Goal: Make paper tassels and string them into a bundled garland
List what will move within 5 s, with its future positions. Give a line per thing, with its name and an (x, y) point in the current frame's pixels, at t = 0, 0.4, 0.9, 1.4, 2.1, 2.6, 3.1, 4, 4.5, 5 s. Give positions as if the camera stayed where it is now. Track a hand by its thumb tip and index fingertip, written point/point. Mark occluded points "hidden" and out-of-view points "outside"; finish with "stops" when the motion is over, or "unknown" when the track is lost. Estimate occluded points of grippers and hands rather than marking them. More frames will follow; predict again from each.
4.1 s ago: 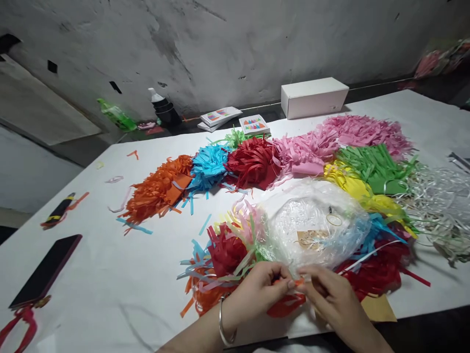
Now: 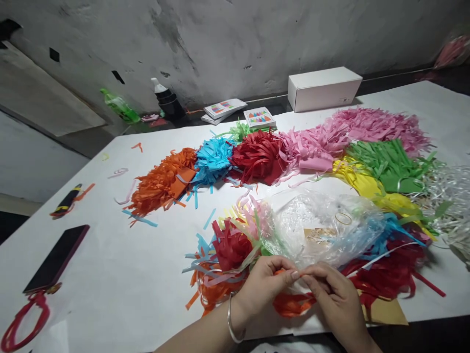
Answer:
orange paper tassel: (295, 301) (294, 295) (296, 287) (297, 278) (299, 281) (299, 281) (298, 284) stops
left hand: (304, 275)/(300, 280) (302, 271)/(299, 278) (296, 272)/(300, 282) (294, 273)/(297, 277) (298, 279)/(303, 279) (298, 278)/(303, 274) (293, 274)/(304, 266) (299, 272)/(298, 279) (302, 276)/(301, 279) (302, 276)/(300, 277)
right hand: (308, 276)/(303, 273) (314, 266)/(301, 261) (313, 273)/(300, 257) (307, 279)/(305, 273) (307, 281)/(305, 283) (310, 282)/(304, 283) (308, 281)/(305, 283) (306, 279)/(304, 282) (305, 277)/(304, 281) (309, 275)/(306, 279)

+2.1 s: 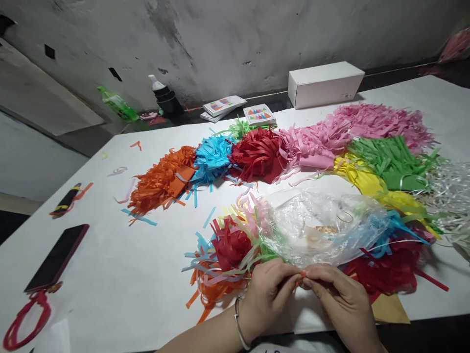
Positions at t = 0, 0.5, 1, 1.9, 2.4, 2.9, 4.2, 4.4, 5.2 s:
left hand: (298, 278)/(303, 278) (299, 277)/(303, 273) (293, 273)/(304, 265) (299, 272)/(298, 278) (302, 275)/(301, 278) (303, 276)/(300, 276) (304, 278)/(305, 279) (303, 276)/(302, 280) (304, 279)/(309, 280)
right hand: (307, 280)/(306, 282) (310, 281)/(305, 282) (309, 280)/(305, 282) (307, 278)/(305, 282) (305, 276)/(305, 280) (309, 274)/(306, 278) (311, 278)/(306, 282) (312, 275)/(309, 283) (317, 279)/(304, 274)

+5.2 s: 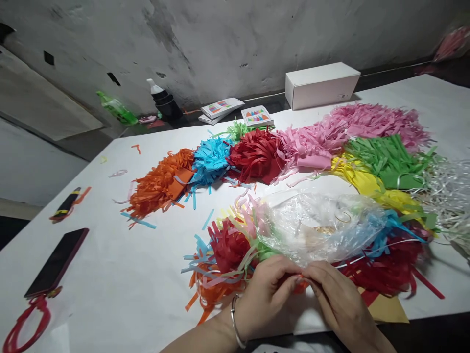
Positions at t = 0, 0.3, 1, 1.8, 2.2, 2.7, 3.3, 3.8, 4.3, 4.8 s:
orange paper tassel: (301, 282) (304, 281) (307, 286) (310, 278) (311, 278) (313, 280) (315, 281) (315, 279) (320, 271) (326, 272)
left hand: (302, 279)/(307, 280) (301, 280)/(306, 282) (308, 280)/(310, 290) (303, 275)/(308, 289) (305, 283)/(306, 275) (303, 284)/(304, 286) (306, 280)/(307, 292) (306, 275)/(311, 289) (313, 290)/(310, 280) (305, 274)/(303, 294)
right hand: (315, 279)/(302, 275) (320, 280)/(310, 279) (307, 281)/(303, 276) (305, 274)/(301, 274) (304, 274)/(303, 278) (307, 277)/(306, 286) (317, 271)/(314, 279) (305, 275)/(305, 274) (308, 271)/(309, 284) (305, 276)/(304, 285)

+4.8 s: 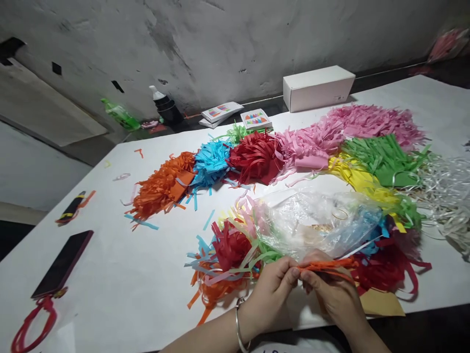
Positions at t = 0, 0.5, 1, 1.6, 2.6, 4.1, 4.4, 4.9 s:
orange paper tassel: (322, 267) (322, 267) (323, 262) (331, 259) (346, 256) (332, 242) (337, 243) (340, 245)
left hand: (302, 268)/(300, 289) (303, 271)/(302, 277) (307, 280)/(304, 295) (312, 278)/(316, 287) (308, 280)/(316, 271) (312, 278)/(312, 298) (313, 280)/(310, 294) (308, 279)/(308, 293)
right hand: (302, 271)/(301, 280) (308, 271)/(305, 277) (310, 266)/(312, 278) (319, 259)/(322, 267) (348, 243)/(352, 250) (311, 270)/(309, 276) (315, 268)/(311, 274) (330, 282)/(326, 284)

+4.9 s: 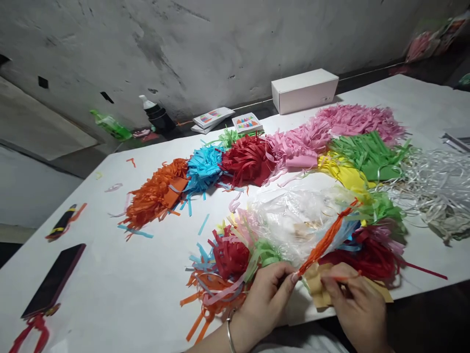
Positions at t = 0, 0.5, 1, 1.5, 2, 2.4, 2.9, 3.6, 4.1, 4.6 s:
orange paper tassel: (328, 238) (331, 239) (331, 240) (329, 246) (317, 261) (293, 226) (313, 241) (315, 245) (294, 233) (268, 229)
left hand: (299, 274)/(300, 287) (291, 282)/(297, 290) (294, 277)/(295, 286) (307, 286)/(306, 274) (284, 255)/(286, 260) (284, 261)/(281, 256) (294, 269)/(293, 270) (296, 272)/(292, 267) (296, 273)/(290, 259) (283, 261)/(288, 257)
right hand: (319, 275)/(316, 277) (314, 280)/(298, 272) (322, 274)/(303, 263) (312, 264)/(312, 257) (313, 257)/(310, 240) (336, 252)/(332, 235) (313, 250)/(308, 255) (320, 246)/(315, 242) (322, 248)/(321, 229) (293, 275)/(290, 272)

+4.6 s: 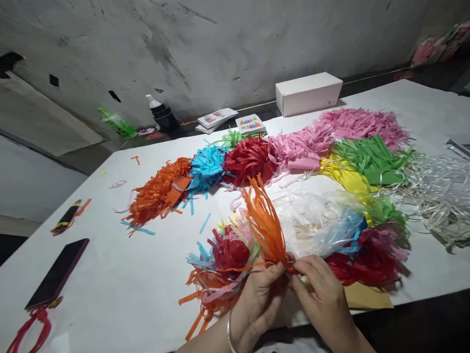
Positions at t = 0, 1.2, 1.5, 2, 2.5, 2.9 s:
orange paper tassel: (269, 230) (248, 257) (247, 266) (287, 296) (270, 275) (259, 261)
multicolored tassel garland: (371, 253) (371, 253) (371, 253) (362, 257) (332, 259) (336, 259)
clear plastic bag: (308, 218) (308, 218) (308, 218) (308, 218) (293, 212) (298, 215)
left hand: (284, 262)/(289, 259) (303, 309)/(321, 300) (299, 332)/(323, 305) (257, 294)/(272, 281) unknown
right hand: (293, 277)/(291, 274) (320, 308)/(313, 310) (309, 306)/(302, 281) (367, 269)/(359, 247) (336, 241)/(321, 236) (384, 261)/(372, 259)

